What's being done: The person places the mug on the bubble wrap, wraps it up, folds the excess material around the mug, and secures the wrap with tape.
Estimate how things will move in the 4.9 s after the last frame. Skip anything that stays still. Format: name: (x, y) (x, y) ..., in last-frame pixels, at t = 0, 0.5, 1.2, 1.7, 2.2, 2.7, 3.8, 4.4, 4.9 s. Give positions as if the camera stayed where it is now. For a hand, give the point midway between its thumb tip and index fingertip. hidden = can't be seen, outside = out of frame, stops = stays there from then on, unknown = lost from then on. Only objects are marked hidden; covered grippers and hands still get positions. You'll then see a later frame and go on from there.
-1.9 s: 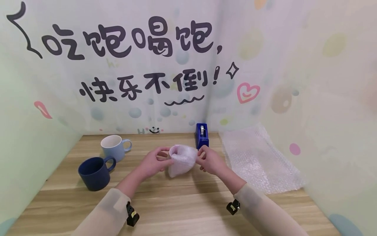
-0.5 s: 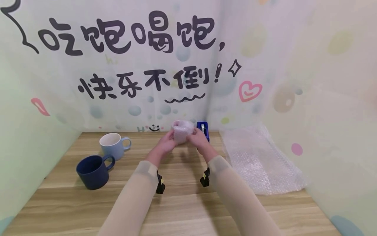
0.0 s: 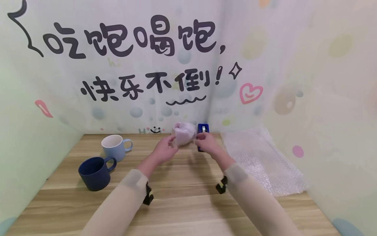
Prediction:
dark blue mug: (94, 174) (94, 174) (94, 174) (94, 174) (94, 174) (94, 174) (94, 174) (95, 173) (109, 164)
bubble wrap sheet: (263, 162) (263, 162) (262, 161) (236, 147) (180, 170) (178, 182) stops
left hand: (176, 141) (157, 161) (149, 166) (146, 157) (144, 151) (153, 187) (92, 156) (91, 167) (108, 159)
right hand: (196, 139) (236, 161) (246, 159) (224, 150) (201, 184) stops

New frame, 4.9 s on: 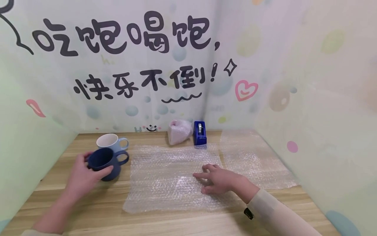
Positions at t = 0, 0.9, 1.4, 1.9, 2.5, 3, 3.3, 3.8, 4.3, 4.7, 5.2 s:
dark blue mug: (104, 163) (181, 160) (183, 160) stops
bubble wrap sheet: (175, 179) (175, 179) (175, 179) (175, 179) (180, 181) (177, 183) (177, 183) (176, 182) (175, 183) (181, 184) (183, 185)
left hand: (103, 158) (180, 155) (184, 158) (184, 160) (184, 160) (184, 160) (175, 157) (136, 149) (151, 145) (173, 147) (179, 159)

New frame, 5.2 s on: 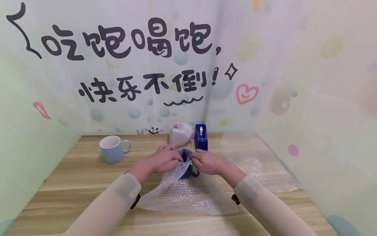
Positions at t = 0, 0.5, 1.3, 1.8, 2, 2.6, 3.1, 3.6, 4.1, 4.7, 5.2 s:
bubble wrap sheet: (184, 186) (186, 184) (188, 182) (188, 178) (187, 178) (184, 164) (184, 161) (183, 168) (182, 168) (187, 169) (181, 175)
left hand: (180, 160) (180, 163) (178, 163) (177, 164) (177, 164) (176, 163) (176, 151) (176, 162) (178, 162) (176, 162) (174, 158)
right hand: (190, 159) (187, 158) (186, 156) (190, 213) (187, 209) (179, 154) (182, 144) (182, 166) (182, 167) (190, 156) (184, 166)

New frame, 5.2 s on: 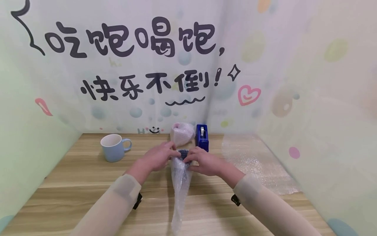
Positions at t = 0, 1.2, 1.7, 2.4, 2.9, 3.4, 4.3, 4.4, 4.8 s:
bubble wrap sheet: (181, 176) (183, 168) stops
left hand: (175, 158) (179, 161) (178, 162) (178, 158) (180, 158) (181, 161) (183, 164) stops
right hand: (185, 166) (184, 164) (185, 159) (183, 163) (183, 164) (184, 165) (196, 144) (205, 139) (204, 138)

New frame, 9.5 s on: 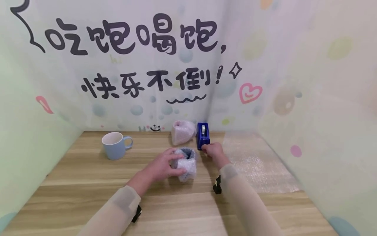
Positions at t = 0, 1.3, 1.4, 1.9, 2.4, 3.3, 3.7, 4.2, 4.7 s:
piece of clear tape: hidden hidden hidden hidden (204, 137) (191, 143) (186, 138) (185, 138) (183, 143)
right hand: (203, 149) (204, 145) (204, 146) (203, 149) (204, 137) (192, 142) (187, 136) (185, 134) (183, 141)

